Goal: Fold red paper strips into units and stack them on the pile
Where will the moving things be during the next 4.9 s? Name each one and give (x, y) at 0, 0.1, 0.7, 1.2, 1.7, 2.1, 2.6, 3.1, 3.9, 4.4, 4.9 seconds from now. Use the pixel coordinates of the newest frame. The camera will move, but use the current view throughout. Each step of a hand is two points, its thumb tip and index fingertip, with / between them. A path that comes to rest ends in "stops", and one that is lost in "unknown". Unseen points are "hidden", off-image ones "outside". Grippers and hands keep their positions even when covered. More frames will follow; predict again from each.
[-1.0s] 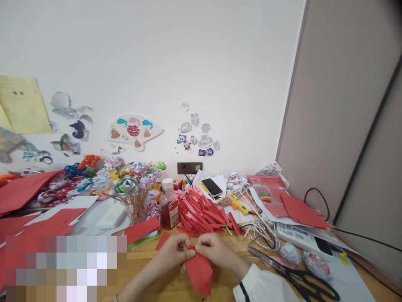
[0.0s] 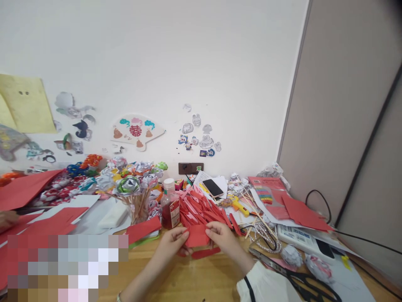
red paper strip with pointed folded ends: (197, 237) (198, 236) (197, 238) (196, 245) (197, 250) (198, 253) (197, 255) (197, 255) (197, 253) (198, 252) (193, 244)
left hand: (193, 232)/(192, 235) (193, 233)/(195, 230) (191, 228)/(194, 231) (197, 237)/(194, 238) (199, 241)/(198, 249) (197, 247)/(196, 255) (197, 246)/(195, 255) (197, 246)/(192, 256) (197, 246)/(191, 255) (196, 248)/(197, 254) (195, 240)/(192, 244)
right hand: (205, 230)/(203, 231) (206, 230)/(202, 228) (206, 232)/(201, 231) (202, 237)/(198, 238) (201, 240)/(199, 246) (202, 243)/(201, 249) (201, 247)/(197, 247) (200, 244)/(197, 247) (204, 240)/(204, 248) (206, 240)/(206, 247) (202, 232)/(200, 239)

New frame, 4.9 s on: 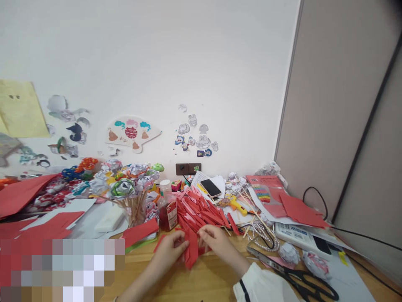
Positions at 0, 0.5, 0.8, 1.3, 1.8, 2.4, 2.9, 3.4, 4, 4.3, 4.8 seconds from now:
red paper strip with pointed folded ends: (191, 246) (191, 236) (192, 235) (193, 236) (193, 236) (193, 243) (194, 235) (193, 238) (193, 245) stops
left hand: (192, 241)/(190, 246) (190, 234)/(185, 231) (187, 230)/(185, 231) (187, 232)/(187, 230) (187, 233)/(187, 232) (192, 238)/(194, 235) (185, 232)/(186, 230) (190, 232)/(187, 237) (194, 237)/(191, 245) (195, 239)/(192, 248) (194, 239)/(189, 251)
right hand: (200, 233)/(197, 240) (197, 240)/(197, 242) (201, 234)/(198, 235) (203, 230)/(200, 229) (203, 233)/(199, 230) (198, 238)/(193, 236) (204, 231)/(200, 228) (203, 235)/(198, 236) (197, 242)/(196, 243) (198, 241)/(197, 244) (200, 242)/(200, 247)

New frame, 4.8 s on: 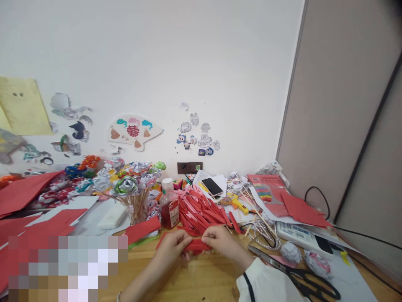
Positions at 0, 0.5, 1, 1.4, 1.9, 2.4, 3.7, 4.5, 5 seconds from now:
red paper strip with pointed folded ends: (197, 245) (198, 243) (197, 243) (197, 244) (195, 239) (194, 239) (192, 235) (210, 221) (203, 224)
rectangular red paper strip: (161, 241) (161, 241) (161, 241) (161, 241) (161, 241) (161, 241) (161, 241) (161, 241) (183, 242)
left hand: (196, 236)/(191, 248) (198, 239)/(196, 243) (197, 240)/(196, 241) (193, 243)/(193, 241) (193, 239)/(192, 236) (195, 235)/(193, 243) (185, 224)/(185, 234) unknown
right hand: (201, 240)/(202, 245) (203, 236)/(201, 241) (200, 243)/(197, 240) (202, 243)/(198, 240) (199, 242)/(195, 235) (198, 241)/(200, 249) (200, 238)/(203, 250) (217, 222)/(219, 230) (213, 228)/(214, 234)

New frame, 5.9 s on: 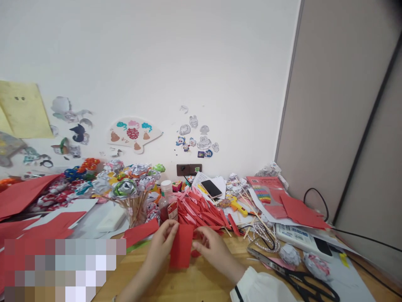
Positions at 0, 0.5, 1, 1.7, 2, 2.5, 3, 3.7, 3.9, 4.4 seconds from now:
rectangular red paper strip: (182, 246) (190, 256) (186, 261) (189, 261) (190, 261) (192, 256) (195, 249) (197, 248) (197, 250) (194, 245)
left hand: (179, 225)/(180, 230) (194, 239)/(197, 240) unknown
right hand: (196, 244)/(195, 237) (197, 239)/(202, 251) (196, 239)/(197, 236) (199, 235)/(201, 241) (200, 235)/(202, 241) (201, 233)/(204, 240) (203, 229)/(204, 234) (206, 225)/(209, 236) (206, 226)/(207, 236) (202, 229)/(197, 234)

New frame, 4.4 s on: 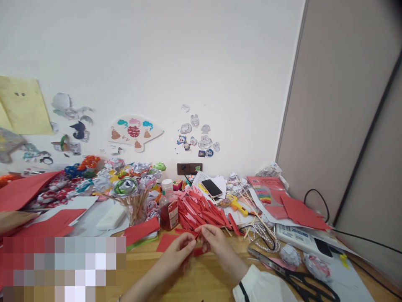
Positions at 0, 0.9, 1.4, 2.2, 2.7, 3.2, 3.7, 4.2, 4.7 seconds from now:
rectangular red paper strip: (194, 244) (187, 253) (187, 253) (187, 263) (187, 265) (186, 265) (187, 269) (186, 265) (186, 262)
left hand: (198, 239)/(196, 247) (196, 239)/(195, 240) (198, 240)/(198, 242) (200, 245)/(198, 251) (199, 250)/(201, 249) (196, 250)/(199, 250) (200, 246)/(199, 255) (195, 245)/(191, 254) (198, 242)/(195, 249)
right hand: (203, 229)/(197, 233) (201, 232)/(194, 239) (202, 235)/(194, 236) (194, 242)/(199, 245) (195, 245)/(199, 247) (197, 242)/(199, 246) (197, 244)/(199, 246) (196, 243)/(202, 253) (196, 242)/(202, 253)

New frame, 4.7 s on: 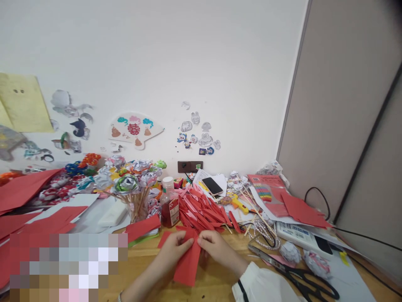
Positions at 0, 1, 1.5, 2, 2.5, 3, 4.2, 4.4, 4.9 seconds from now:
rectangular red paper strip: (187, 258) (198, 271) (190, 256) (196, 263) (197, 268) (198, 272) (200, 270) (200, 271) (203, 273)
left hand: (198, 239)/(195, 246) (197, 238)/(194, 248) (196, 236)/(191, 245) (196, 234)/(197, 246) (196, 238)/(193, 249) (196, 243)/(191, 252) (200, 248)/(195, 253) stops
right hand: (197, 239)/(202, 250) (196, 247)/(205, 253) (198, 237)/(202, 245) (199, 242)/(204, 248) (199, 245)/(206, 251) (198, 251)/(205, 256) (198, 247)/(203, 256) (198, 246)/(204, 255) (196, 244)/(202, 254)

